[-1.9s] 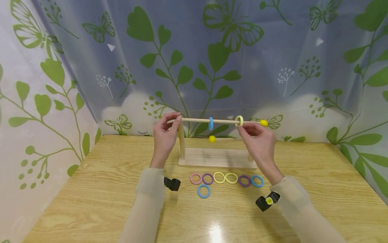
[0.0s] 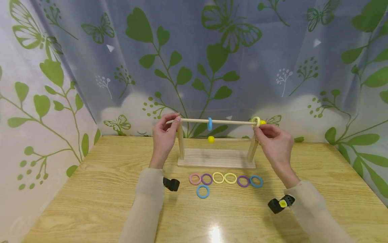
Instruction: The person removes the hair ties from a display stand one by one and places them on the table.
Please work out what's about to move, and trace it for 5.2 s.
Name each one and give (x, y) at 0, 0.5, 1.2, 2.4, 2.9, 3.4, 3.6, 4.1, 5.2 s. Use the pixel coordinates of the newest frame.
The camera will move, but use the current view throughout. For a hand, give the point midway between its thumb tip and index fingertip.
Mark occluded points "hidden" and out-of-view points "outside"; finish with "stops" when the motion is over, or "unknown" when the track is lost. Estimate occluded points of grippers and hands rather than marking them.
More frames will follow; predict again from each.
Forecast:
pale yellow hair tie: (256, 122) (262, 123) (267, 125) (267, 137) (262, 146) (254, 154) (251, 157) (244, 164) (230, 178)
right hand: (253, 127) (256, 128) (262, 129) (266, 141) (263, 146) (256, 153) (253, 156) (247, 162) (233, 173)

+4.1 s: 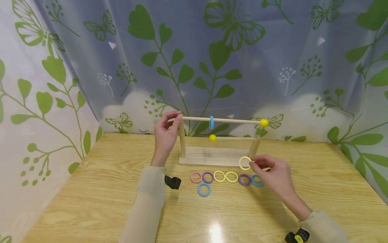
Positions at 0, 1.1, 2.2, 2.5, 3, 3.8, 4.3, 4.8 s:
pale yellow hair tie: (246, 163) (232, 177) (222, 188) stops
right hand: (248, 161) (234, 172) (225, 181) (224, 182) (222, 183) (226, 175) (226, 163) (225, 153)

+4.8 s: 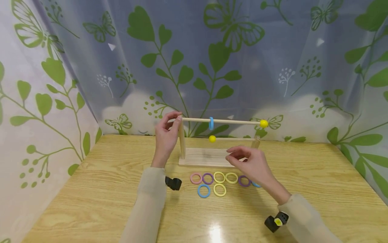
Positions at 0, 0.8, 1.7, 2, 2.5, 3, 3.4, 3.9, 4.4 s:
right hand: (225, 154) (224, 145) (219, 136) (218, 135) (214, 132) (211, 129) (209, 128) (213, 127) (217, 127)

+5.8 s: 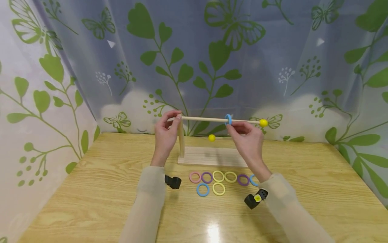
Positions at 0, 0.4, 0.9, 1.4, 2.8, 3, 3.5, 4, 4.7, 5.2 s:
blue hair tie: (229, 120) (232, 121) (237, 120) (241, 120) (254, 121) (255, 122) (259, 122) (265, 123) (270, 131) (268, 139)
right hand: (226, 125) (230, 125) (235, 125) (238, 125) (251, 126) (252, 127) (255, 127) (260, 127) (265, 134) (266, 142)

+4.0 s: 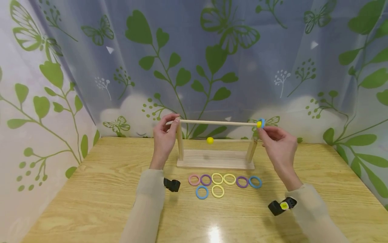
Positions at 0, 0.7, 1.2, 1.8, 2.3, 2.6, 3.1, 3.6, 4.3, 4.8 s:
blue hair tie: (262, 124) (267, 132) (266, 140) (261, 150) (258, 160) (257, 164) (253, 172) (245, 180) (239, 187) (235, 190)
right hand: (257, 129) (263, 136) (263, 144) (261, 152) (258, 157) (258, 160) (254, 168) (246, 174) (238, 180) (235, 181)

